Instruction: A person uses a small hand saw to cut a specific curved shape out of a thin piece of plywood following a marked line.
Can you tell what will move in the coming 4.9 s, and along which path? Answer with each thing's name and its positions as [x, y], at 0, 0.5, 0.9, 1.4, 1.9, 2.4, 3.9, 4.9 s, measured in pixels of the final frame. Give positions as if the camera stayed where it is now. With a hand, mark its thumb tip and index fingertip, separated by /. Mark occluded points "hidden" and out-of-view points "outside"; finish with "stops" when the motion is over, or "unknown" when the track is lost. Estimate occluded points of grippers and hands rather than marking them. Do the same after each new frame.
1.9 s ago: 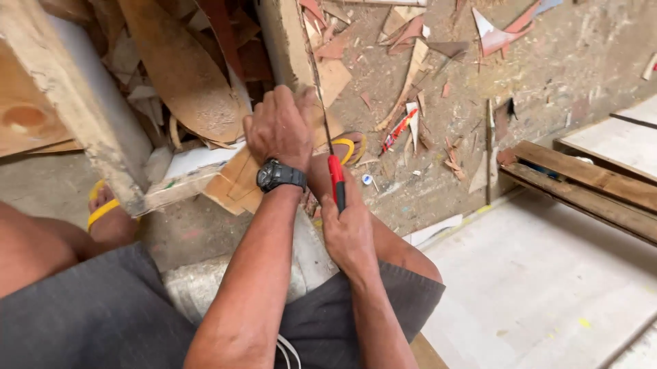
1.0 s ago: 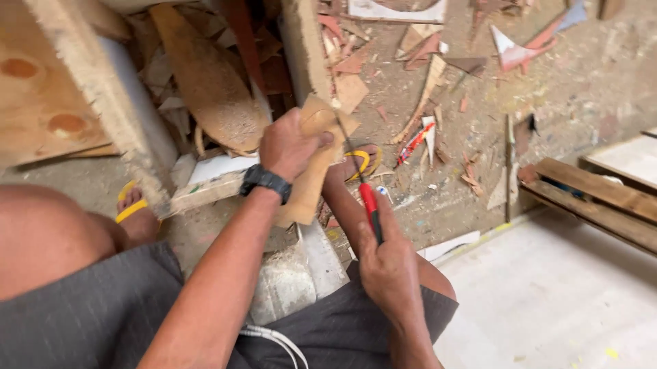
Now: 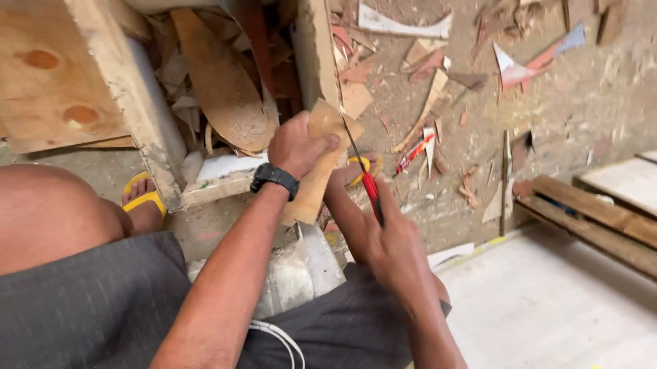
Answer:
small hand saw with red and black handle: [364, 172] [360, 156] [375, 195] [359, 157] [351, 161] [371, 196] [347, 145] [357, 172]
thin plywood piece with marked outline: [319, 164] [321, 161] [318, 160] [321, 164] [319, 177] [319, 167] [320, 167] [324, 169]
right hand: [367, 217]/[374, 180] [362, 195]/[369, 162] [380, 242]/[387, 202] [360, 209]/[363, 172] [355, 191]/[361, 157] [378, 240]/[383, 198] [348, 188]/[350, 151] [359, 217]/[364, 175]

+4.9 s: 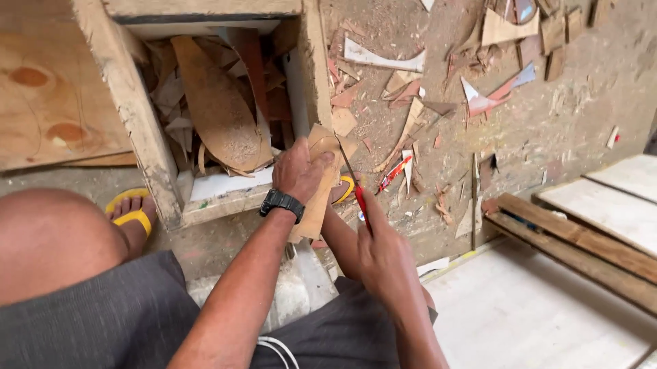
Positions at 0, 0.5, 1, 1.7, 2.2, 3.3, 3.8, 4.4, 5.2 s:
small hand saw with red and black handle: [357, 188] [347, 160] [350, 163] [351, 162] [361, 186] [359, 189] [347, 154] [368, 191] [365, 198]
right hand: [361, 229]/[363, 190] [346, 201]/[350, 167] [351, 199]/[353, 166] [350, 201]/[353, 165] [367, 225]/[372, 190] [361, 229]/[364, 190] [345, 184]/[349, 153] [367, 226]/[371, 191] [370, 232]/[373, 196]

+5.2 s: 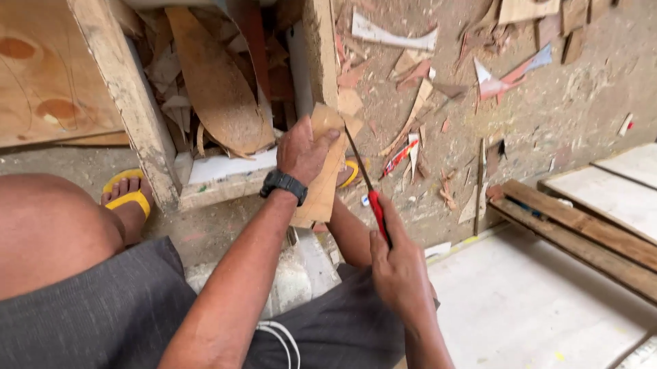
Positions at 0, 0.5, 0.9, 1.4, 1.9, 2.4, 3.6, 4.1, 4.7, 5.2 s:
small hand saw with red and black handle: [372, 191] [350, 141] [369, 196] [350, 144] [351, 138] [366, 198] [361, 185] [354, 172] [339, 136] [342, 140]
right hand: [376, 227]/[380, 189] [351, 171]/[356, 139] [370, 235]/[378, 197] [348, 181]/[353, 146] [347, 172]/[350, 137] [367, 240]/[377, 200] [358, 221]/[366, 182] [356, 207]/[360, 167] [340, 168]/[346, 131] [343, 169]/[349, 138]

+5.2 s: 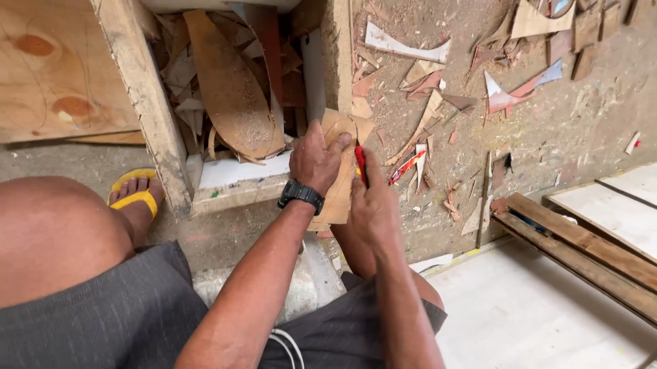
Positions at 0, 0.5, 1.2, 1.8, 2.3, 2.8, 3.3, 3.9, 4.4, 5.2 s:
small hand saw with red and black handle: [358, 147] [379, 212] [377, 215] [363, 151] [370, 195] [360, 156] [374, 185] [385, 172] [382, 210] [442, 366]
thin plywood piece with marked outline: [340, 168] [340, 164] [339, 163] [341, 166] [341, 163] [337, 171] [343, 165] [343, 167] [335, 165] [343, 198]
left hand: [350, 132]/[330, 133] [346, 132]/[325, 138] [349, 129]/[326, 127] [352, 132]/[329, 131] [347, 130]/[326, 134] [351, 131]/[329, 131] [347, 125]/[325, 129] [347, 129]/[333, 127] [348, 131]/[325, 134] [331, 260]/[318, 270]
right hand: [359, 176]/[366, 145] [376, 249]/[386, 211] [377, 257]/[386, 216] [360, 184]/[368, 149] [369, 233]/[378, 194] [359, 181]/[364, 146] [374, 225]/[380, 184] [371, 216]/[377, 181] [378, 253]/[393, 218] outside

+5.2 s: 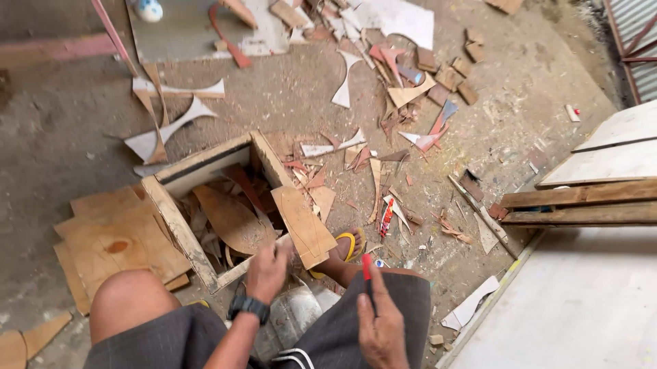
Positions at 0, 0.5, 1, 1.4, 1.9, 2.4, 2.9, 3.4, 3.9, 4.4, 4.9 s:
small hand saw with red and black handle: [365, 255] [273, 313] [194, 320] [176, 339] [229, 307] [318, 249] [331, 219] [318, 223] [319, 221] [314, 211] [304, 197]
thin plywood piece with marked outline: [304, 225] [304, 225] [304, 225] [304, 225] [304, 225] [304, 225] [297, 212] stops
left hand: [287, 241]/[290, 259] [281, 305]/[294, 317] [210, 313]/[224, 320] [195, 331]/[207, 334] [240, 307]/[250, 313] [332, 245]/[337, 249] [289, 201]/[256, 195] [295, 196]/[281, 206] stops
right hand: [361, 298]/[373, 261] outside/[278, 332] [429, 270]/[415, 276] [420, 271]/[409, 269] [396, 322]/[396, 301] [325, 292]/[332, 242] [337, 245]/[341, 221] [324, 246]/[325, 226] [325, 241]/[324, 223] [318, 231]/[319, 214] [309, 214]/[309, 198]

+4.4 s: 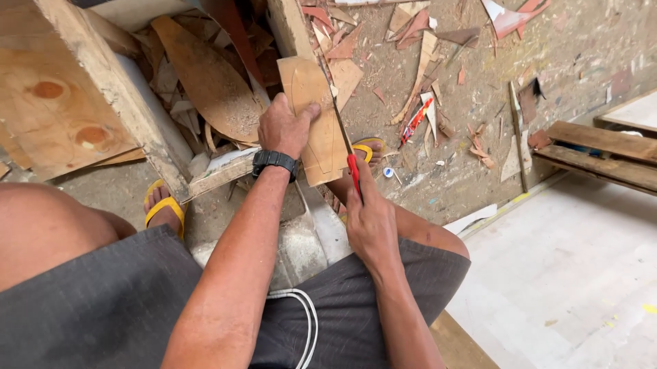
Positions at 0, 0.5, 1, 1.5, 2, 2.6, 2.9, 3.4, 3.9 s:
small hand saw with red and black handle: [350, 154] [339, 126] [336, 121] [332, 107] [337, 114] [332, 114] [330, 108] [345, 148] [333, 117]
left hand: [316, 108]/[294, 118] [318, 108]/[294, 119] [317, 107]/[295, 116] [318, 88]/[298, 91] stops
right hand: [351, 190]/[356, 159] [342, 160]/[345, 128] [339, 153]/[342, 122] [335, 141]/[339, 109] [340, 150]/[343, 120] [329, 140]/[333, 107] [335, 136]/[339, 107] [351, 181]/[353, 148] [336, 152]/[339, 120]

